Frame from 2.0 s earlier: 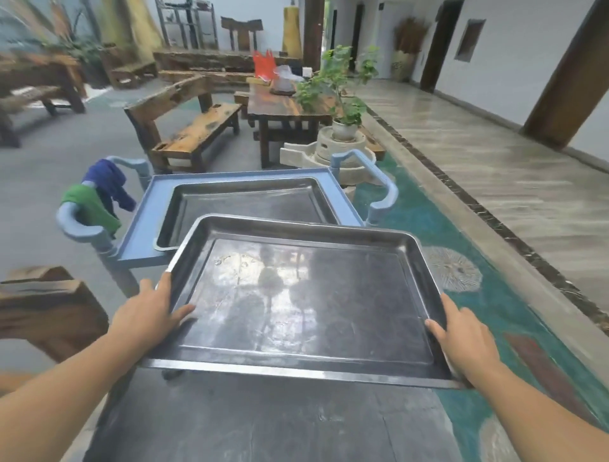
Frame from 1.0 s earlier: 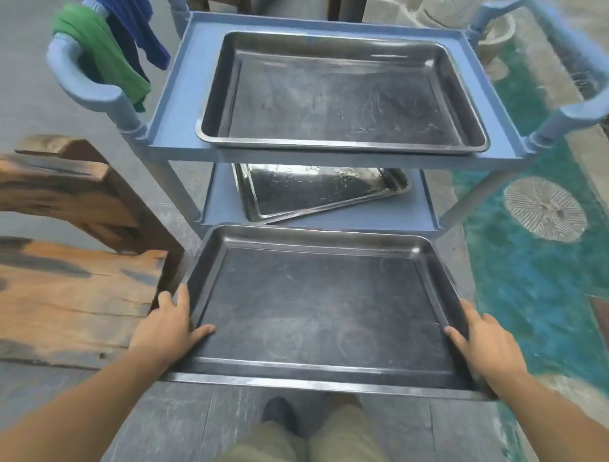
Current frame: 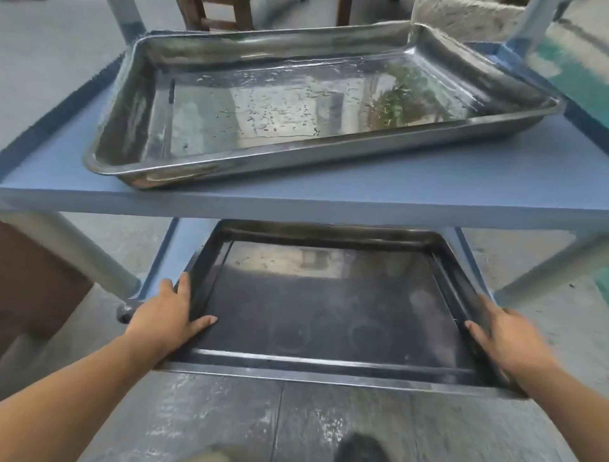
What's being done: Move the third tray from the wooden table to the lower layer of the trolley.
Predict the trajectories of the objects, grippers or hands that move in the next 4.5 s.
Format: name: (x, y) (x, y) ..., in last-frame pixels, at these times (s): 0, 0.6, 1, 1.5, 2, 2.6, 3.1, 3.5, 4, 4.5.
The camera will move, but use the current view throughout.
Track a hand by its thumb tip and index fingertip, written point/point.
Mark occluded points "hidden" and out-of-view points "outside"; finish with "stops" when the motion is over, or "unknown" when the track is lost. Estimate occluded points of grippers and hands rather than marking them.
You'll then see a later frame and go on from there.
dark metal tray: (330, 303) (325, 271) (323, 269) (322, 281) (322, 259) (319, 245) (319, 241) (318, 240) (233, 242) (233, 242)
left hand: (216, 318)/(183, 277) (227, 289)/(198, 252) (228, 292)/(198, 256) (253, 336)/(231, 309) (260, 309)/(237, 291) (267, 296)/(241, 282) (268, 297)/(245, 289) (269, 296)/(247, 290) (267, 297)/(251, 296) (269, 311)/(273, 291)
right hand: (468, 323)/(481, 295) (440, 293)/(452, 265) (428, 290)/(449, 263) (402, 347)/(421, 329) (398, 309)/(415, 306) (397, 282)/(412, 272) (392, 267)/(416, 251) (393, 264)/(419, 249) (376, 277)/(394, 261) (425, 301)/(435, 274)

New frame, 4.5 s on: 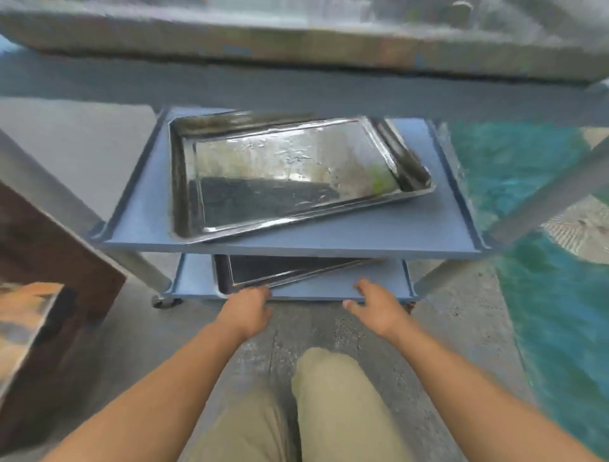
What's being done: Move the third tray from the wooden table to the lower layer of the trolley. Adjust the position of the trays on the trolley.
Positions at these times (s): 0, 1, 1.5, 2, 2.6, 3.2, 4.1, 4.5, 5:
steel tray with water streaks: (314, 33) (314, 33) (313, 34) (318, 68) (316, 68) (319, 40) (315, 2) outside outside
left hand: (267, 308)/(268, 296) outside outside outside outside outside outside outside outside
right hand: (344, 302)/(354, 286) outside outside (489, 16)/outside (475, 16)/(501, 21) outside/(486, 7) outside outside outside

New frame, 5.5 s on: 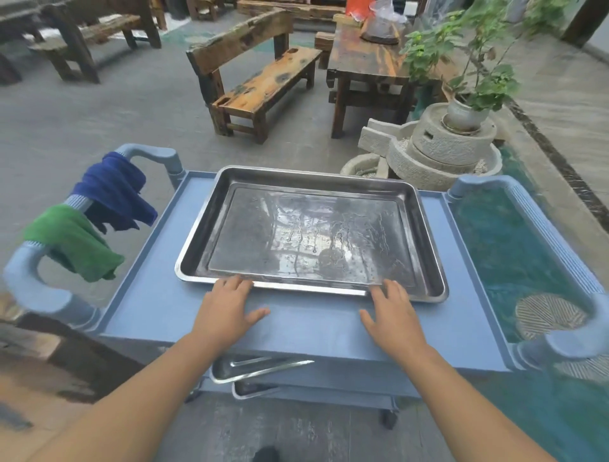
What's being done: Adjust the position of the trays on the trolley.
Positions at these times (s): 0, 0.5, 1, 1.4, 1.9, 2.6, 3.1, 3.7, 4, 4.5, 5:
shiny wet steel tray: (252, 367) (252, 367) (252, 367) (252, 367) (274, 364) (288, 341) (292, 333) (295, 334) (294, 333) (297, 319) (301, 299)
left hand: (268, 306)/(251, 281) (250, 395)/(240, 361) (255, 384)/(242, 366) (260, 346)/(249, 327) (261, 349)/(242, 329) (262, 336)/(250, 320) (254, 331)/(247, 322) (240, 335)/(236, 335) (243, 365)/(236, 337) (246, 364)/(240, 330) (249, 348)/(242, 316)
right hand: (362, 309)/(372, 288) (352, 395)/(363, 366) (347, 394)/(359, 381) (349, 338)/(359, 329) (353, 330)/(369, 311) (358, 335)/(379, 319) (356, 345)/(378, 331) (358, 349)/(377, 340) (348, 372)/(361, 345) (346, 370)/(359, 341) (344, 357)/(359, 327)

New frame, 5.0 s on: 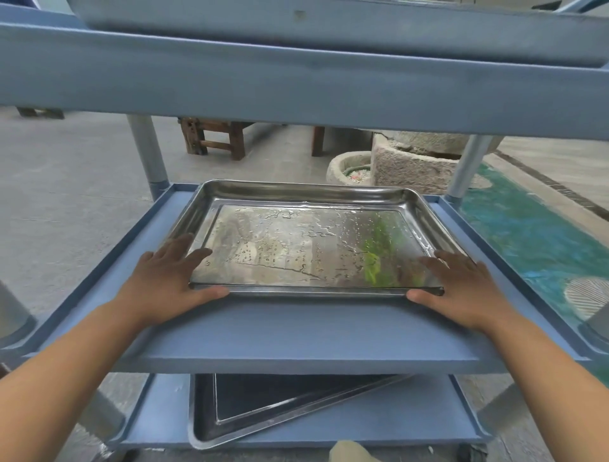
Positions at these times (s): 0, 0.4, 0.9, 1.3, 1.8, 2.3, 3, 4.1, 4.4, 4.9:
dark metal tray: (281, 397) (281, 397) (281, 397) (281, 397) (281, 397) (281, 397) (281, 397) (307, 383) (305, 383) (308, 388)
shiny wet steel tray: (310, 241) (313, 235) (314, 233) (314, 232) (312, 230) (312, 225) (312, 225) hidden hidden hidden
left hand: (224, 288)/(211, 249) (228, 278)/(213, 244) (229, 272)/(215, 247) (228, 271)/(215, 243) (229, 279)/(215, 246) (249, 395)/(247, 371) (251, 415)/(238, 402) (265, 415)/(245, 386) (258, 409)/(243, 380) (254, 409)/(229, 375)
right hand: (411, 293)/(417, 257) (404, 283)/(414, 253) (402, 278)/(410, 252) (401, 277)/(409, 252) (402, 282)/(415, 256) (392, 407)/(381, 383) (356, 393)/(358, 382) (343, 403)/(362, 382) (338, 406)/(360, 386) (353, 408)/(380, 380)

